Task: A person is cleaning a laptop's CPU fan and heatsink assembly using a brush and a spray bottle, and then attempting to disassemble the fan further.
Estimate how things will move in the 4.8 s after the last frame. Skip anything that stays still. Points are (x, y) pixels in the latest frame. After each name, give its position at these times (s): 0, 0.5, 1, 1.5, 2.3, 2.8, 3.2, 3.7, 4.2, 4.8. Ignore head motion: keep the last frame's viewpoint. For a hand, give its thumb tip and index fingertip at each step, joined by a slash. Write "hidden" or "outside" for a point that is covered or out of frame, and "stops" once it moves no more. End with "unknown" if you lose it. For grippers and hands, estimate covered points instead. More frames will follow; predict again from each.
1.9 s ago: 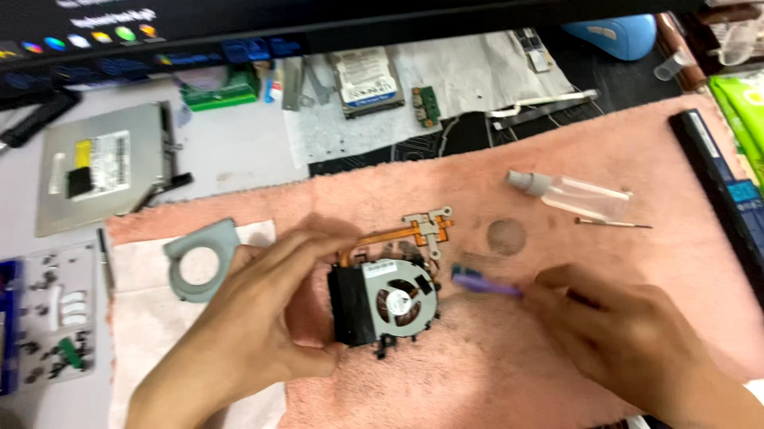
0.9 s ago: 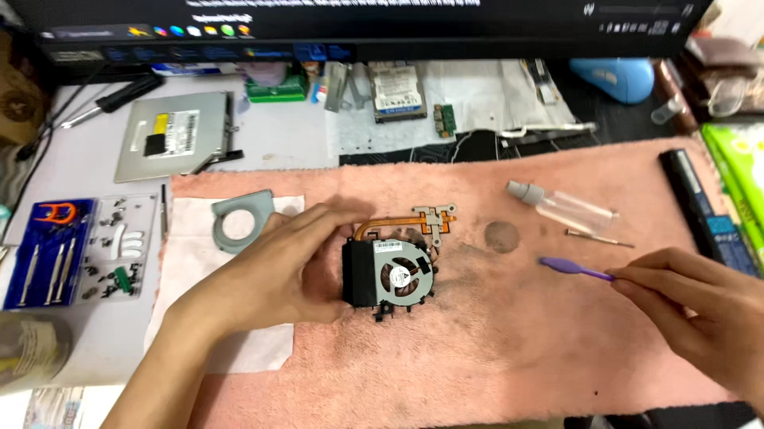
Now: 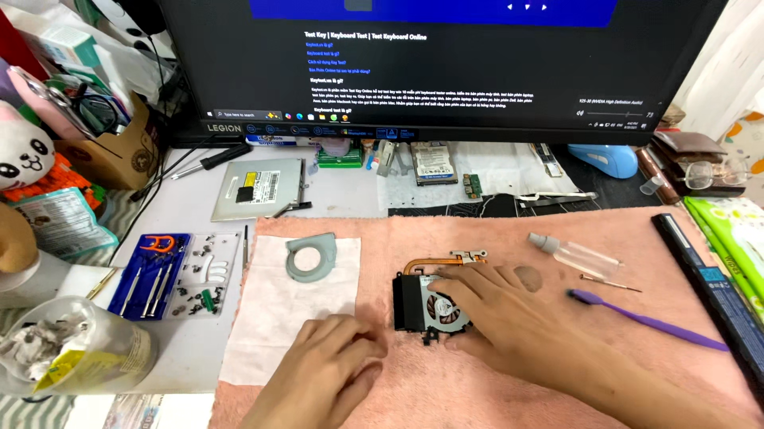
laptop fan and heatsink assembly: (427, 299) (429, 300) (440, 290) (508, 251) (454, 307) (440, 297) stops
grey metal fan cover plate: (309, 257) (309, 257) (309, 257) (309, 257) (309, 257) (309, 257) (309, 256) (309, 256) (297, 245) (433, 327)
left hand: (380, 368)/(379, 359) (380, 393)/(382, 358) (379, 334)/(383, 293) (472, 275)/(505, 200) (431, 289)/(423, 304) (421, 310)/(404, 264) (321, 279)/(315, 207) (321, 282)/(326, 201) (306, 273)/(250, 160) (464, 364)/(391, 321)
right hand: (449, 336)/(433, 291) (448, 343)/(448, 298) (456, 331)/(480, 287) (548, 287)/(554, 246) (500, 273)/(458, 292) (489, 277)/(472, 258) (486, 292)/(466, 275) (498, 304)/(479, 283) (492, 308)/(474, 295) (454, 372)/(480, 320)

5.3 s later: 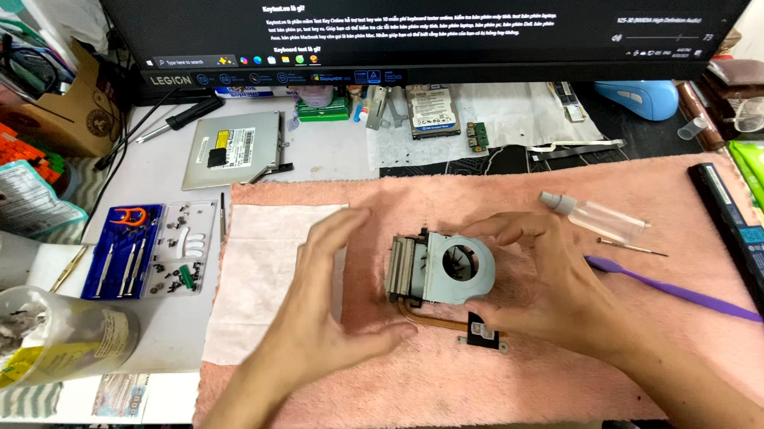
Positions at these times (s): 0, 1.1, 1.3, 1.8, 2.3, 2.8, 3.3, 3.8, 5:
laptop fan and heatsink assembly: (432, 281) (428, 265) (427, 264) (428, 266) (430, 264) (432, 266) (432, 266) (432, 268) (437, 257)
grey metal fan cover plate: (460, 267) (432, 240) (431, 238) (433, 238) (438, 238) (445, 238) (445, 240) (443, 240) (455, 214)
left hand: (407, 332)/(366, 213) (406, 304)/(423, 217) (406, 303)/(425, 219) (413, 300)/(426, 222) (415, 295)/(429, 224) (416, 300)/(430, 227) (419, 302)/(429, 227) (417, 300)/(431, 228) (419, 258)/(416, 231)
right hand: (471, 303)/(499, 248) (443, 311)/(467, 262) (443, 308)/(464, 262) (449, 304)/(460, 262) (458, 311)/(464, 260) (450, 305)/(462, 256) (454, 309)/(462, 258) (453, 305)/(459, 257) (491, 243)/(494, 241)

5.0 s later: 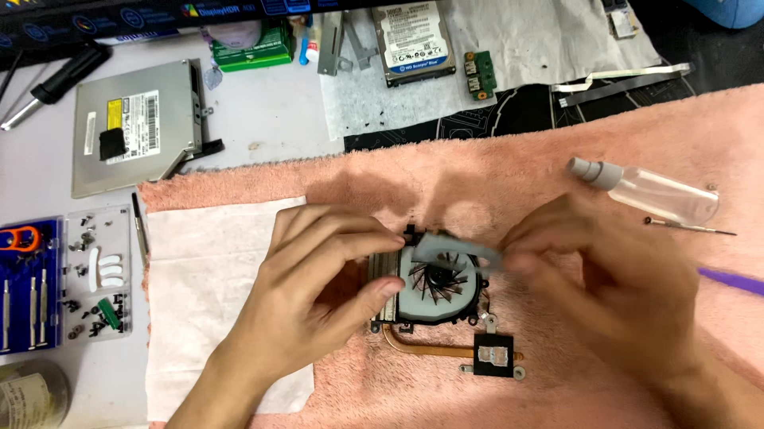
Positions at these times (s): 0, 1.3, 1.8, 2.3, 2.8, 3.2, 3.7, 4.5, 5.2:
laptop fan and heatsink assembly: (430, 292) (427, 315) (427, 315) (427, 315) (421, 298) (422, 294) stops
grey metal fan cover plate: (455, 251) (435, 276) (449, 298) (444, 291) (439, 285) stops
left hand: (404, 289)/(398, 248) (384, 288)/(383, 283) (389, 313)/(394, 305) (397, 316)/(395, 303) (402, 351)/(396, 265) (400, 340)/(395, 252) (398, 340)/(400, 252) (406, 330)/(402, 287) (417, 323)/(428, 273)
right hand: (506, 259)/(511, 256) (504, 258)/(476, 263) (527, 333)/(460, 255) (474, 346)/(465, 248) (449, 331)/(469, 272) (450, 325)/(470, 272) (451, 324)/(454, 267) (471, 344)/(456, 273) (498, 277)/(476, 271)

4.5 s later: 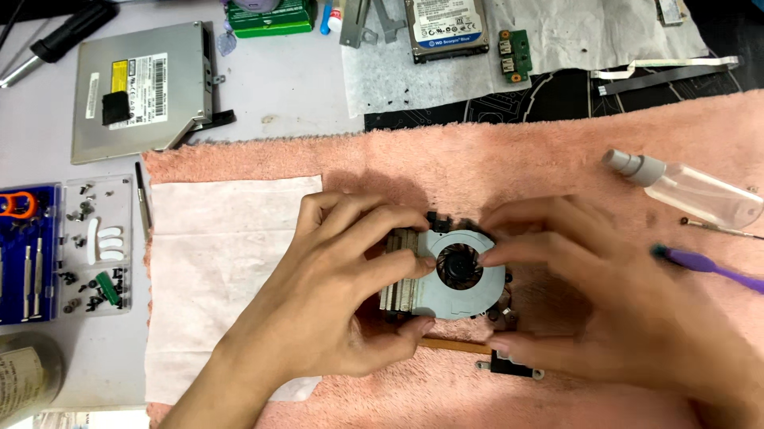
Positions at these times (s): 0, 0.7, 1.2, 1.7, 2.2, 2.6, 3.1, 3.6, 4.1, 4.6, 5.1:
laptop fan and heatsink assembly: (442, 286) (447, 280) (452, 281) (452, 284) (451, 285) (449, 286) (435, 304) stops
left hand: (425, 323)/(423, 277) (437, 316)/(451, 263) (439, 312)/(461, 268) (436, 318)/(453, 250) (420, 305)/(441, 259) (418, 309)/(438, 255) (361, 212)/(364, 194) (317, 202)/(336, 185) (338, 195)/(340, 192) (342, 205)/(343, 207) (407, 276)/(410, 254)
right hand: (491, 340)/(481, 265) (527, 272)/(504, 264) (518, 286)/(496, 278) (529, 269)/(498, 254) (504, 277)/(485, 256) (502, 272)/(488, 258) (548, 247)/(530, 231) (479, 158)/(465, 149) (411, 90)/(414, 91) (412, 87)/(418, 92) (432, 252)/(433, 233)

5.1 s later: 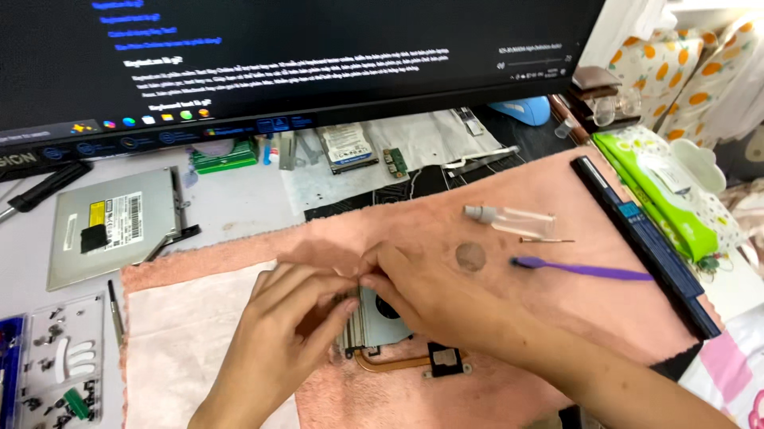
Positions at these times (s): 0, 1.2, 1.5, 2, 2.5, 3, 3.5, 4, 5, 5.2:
laptop fan and heatsink assembly: (380, 330) (378, 322) (381, 319) (382, 321) (381, 316) (385, 313) (389, 314) (385, 317) stops
small metal precision screwdriver: (547, 241) (547, 241) (547, 241) (547, 241) (547, 241) (547, 241) (529, 240) (440, 229) (361, 244) (363, 242)
left hand: (356, 309)/(355, 292) (354, 300)/(352, 293) (344, 296)/(344, 290) (346, 297)/(346, 288) (346, 296)/(347, 285) (347, 297)/(351, 286) (367, 309)/(366, 294) stops
right hand: (369, 286)/(368, 275) (390, 264)/(387, 268) (412, 262)/(386, 270) (389, 271)/(377, 277) (398, 273)/(393, 261) (547, 228)/(546, 224) (537, 247)/(537, 246) (425, 263)/(408, 252) (359, 261)/(366, 259) (363, 260)/(368, 261)

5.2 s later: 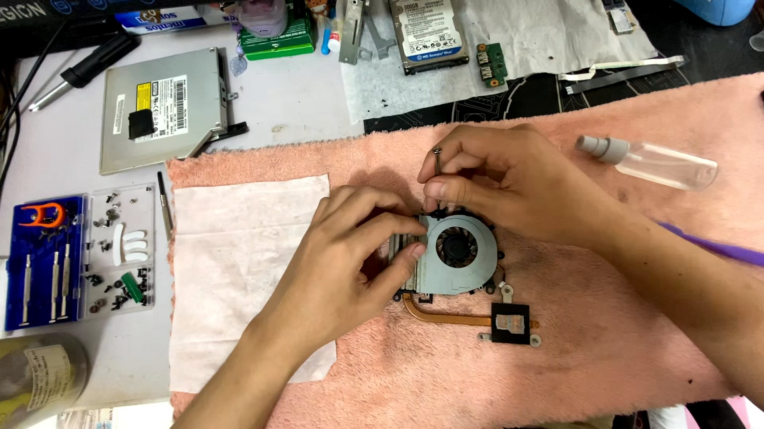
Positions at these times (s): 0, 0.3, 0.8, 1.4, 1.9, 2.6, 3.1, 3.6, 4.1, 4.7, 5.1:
small metal precision screwdriver: (438, 168) (439, 171) (440, 172) (445, 177) (456, 191) hidden hidden hidden hidden hidden hidden
left hand: (423, 249)/(424, 230) (421, 249)/(424, 230) (422, 249)/(437, 225) (422, 252)/(438, 226) (420, 251)/(439, 224) (421, 252)/(430, 233) (419, 254)/(435, 229) (419, 252)/(427, 232) (419, 253)/(424, 234) (423, 256)/(425, 224) (427, 255)/(421, 225)
right hand: (434, 191)/(439, 192) (432, 196)/(432, 191) (432, 193)/(430, 191) (432, 205)/(431, 192) (438, 213)/(444, 200) (421, 218)/(468, 220) (434, 221)/(486, 211) (493, 212)/(471, 229) (464, 209)/(486, 213) (473, 201)/(454, 212) (437, 223)/(484, 210)

